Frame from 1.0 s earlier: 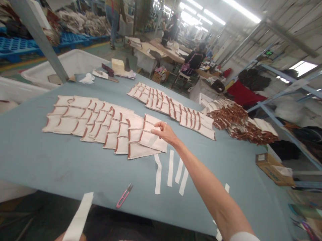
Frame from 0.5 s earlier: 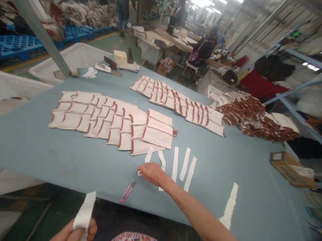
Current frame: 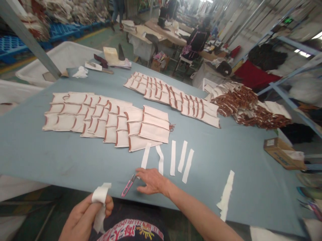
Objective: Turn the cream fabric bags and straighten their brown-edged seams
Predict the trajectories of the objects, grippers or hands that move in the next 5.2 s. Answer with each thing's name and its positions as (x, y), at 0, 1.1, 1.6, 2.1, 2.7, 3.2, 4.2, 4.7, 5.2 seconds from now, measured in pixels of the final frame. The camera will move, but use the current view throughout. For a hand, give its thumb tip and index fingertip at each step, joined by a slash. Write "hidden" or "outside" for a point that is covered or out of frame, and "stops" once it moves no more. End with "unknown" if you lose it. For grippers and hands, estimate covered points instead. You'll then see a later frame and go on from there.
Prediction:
bundle of white fabric strips: (100, 203) (119, 214) (121, 212) (129, 211) (137, 215) (131, 203) (121, 182) (100, 192) (79, 203)
white fabric strip: hidden hidden hidden hidden hidden hidden (142, 146) (151, 113) (133, 146)
left hand: (109, 199)/(109, 205) (124, 187)/(121, 198) (123, 192)/(123, 197) (131, 201)/(133, 199) (147, 217)/(151, 191) (144, 195)/(146, 190) (121, 188)/(125, 195) unknown
right hand: (137, 190)/(135, 177) (126, 201)/(122, 212) (128, 209)/(122, 209) (131, 209)/(130, 207) (143, 200)/(141, 208) (133, 204)/(132, 200) (155, 128)/(157, 138) (153, 104)/(153, 110) (121, 162)/(124, 158)

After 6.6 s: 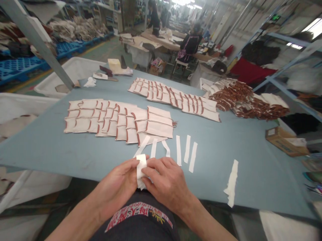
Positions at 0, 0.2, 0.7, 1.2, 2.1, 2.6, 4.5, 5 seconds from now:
bundle of white fabric strips: (141, 171) (146, 176) (147, 175) (150, 172) (144, 167) (141, 171) hidden hidden
white fabric strip: hidden hidden hidden hidden hidden (148, 165) (155, 103) (135, 124)
left hand: (142, 162)/(149, 157) (148, 164)/(152, 159) (149, 177)/(149, 165) (151, 171)/(155, 158) (147, 167)/(145, 176) (147, 161)/(144, 176) unknown
right hand: (144, 171)/(145, 177) (149, 171)/(147, 178) (149, 177)/(149, 179) (155, 167)/(151, 174) (150, 168)/(150, 174) (144, 166)/(146, 171) (148, 97)/(151, 99) (134, 124)/(135, 127)

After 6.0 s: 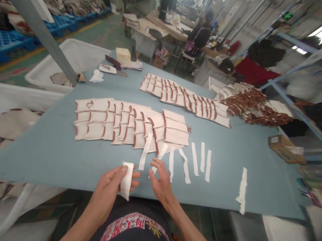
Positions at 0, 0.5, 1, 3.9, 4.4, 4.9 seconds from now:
bundle of white fabric strips: (126, 179) (161, 186) (184, 202) hidden (70, 214) (105, 211)
white fabric strip: hidden hidden hidden (131, 145) (129, 159) (132, 154)
left hand: (131, 165)/(134, 170) (156, 173)/(164, 171) (188, 199)/(187, 192) unknown
right hand: (151, 172)/(148, 165) (163, 190)/(162, 192) (186, 198)/(183, 205) (127, 139)/(127, 144) (127, 146)/(127, 148) (110, 217)/(100, 225)

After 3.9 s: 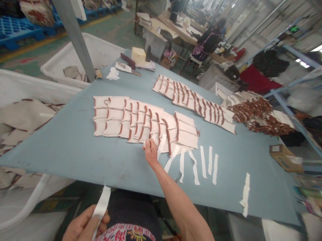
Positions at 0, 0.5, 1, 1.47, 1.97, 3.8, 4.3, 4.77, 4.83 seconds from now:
bundle of white fabric strips: hidden (104, 205) (153, 203) (180, 202) (183, 210) hidden hidden hidden (86, 204)
white fabric strip: (146, 143) (146, 157) (148, 152) stops
white fabric strip: hidden hidden hidden hidden hidden (173, 109) (145, 126) (131, 153) (131, 153)
right hand: (145, 137)/(145, 142) (148, 145)/(146, 146) (159, 209)/(157, 215) (184, 208)/(182, 212) (187, 205)/(187, 216) (173, 98)/(176, 97) (141, 122)/(144, 119) (121, 167)/(123, 162) (121, 169)/(122, 165)

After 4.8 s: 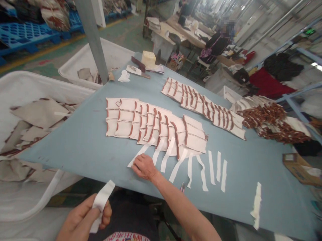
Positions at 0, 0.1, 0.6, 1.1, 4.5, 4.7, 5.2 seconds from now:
bundle of white fabric strips: hidden (103, 202) (142, 197) (193, 208) hidden hidden hidden
white fabric strip: hidden hidden hidden hidden (202, 117) (181, 126) (177, 134)
right hand: (130, 167)/(132, 163) (131, 169)/(132, 165) (162, 169)/(158, 163) (197, 216)/(195, 219) (211, 106)/(212, 105) (180, 126)/(181, 123) (186, 130)/(185, 128)

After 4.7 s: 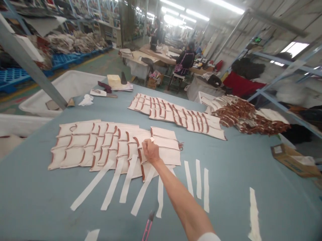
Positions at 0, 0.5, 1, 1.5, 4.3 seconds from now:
white fabric strip: (149, 141) (145, 151) stops
right hand: (141, 142)/(144, 139) (147, 146)/(149, 143) (109, 226)/outside outside (67, 147)/(68, 151)

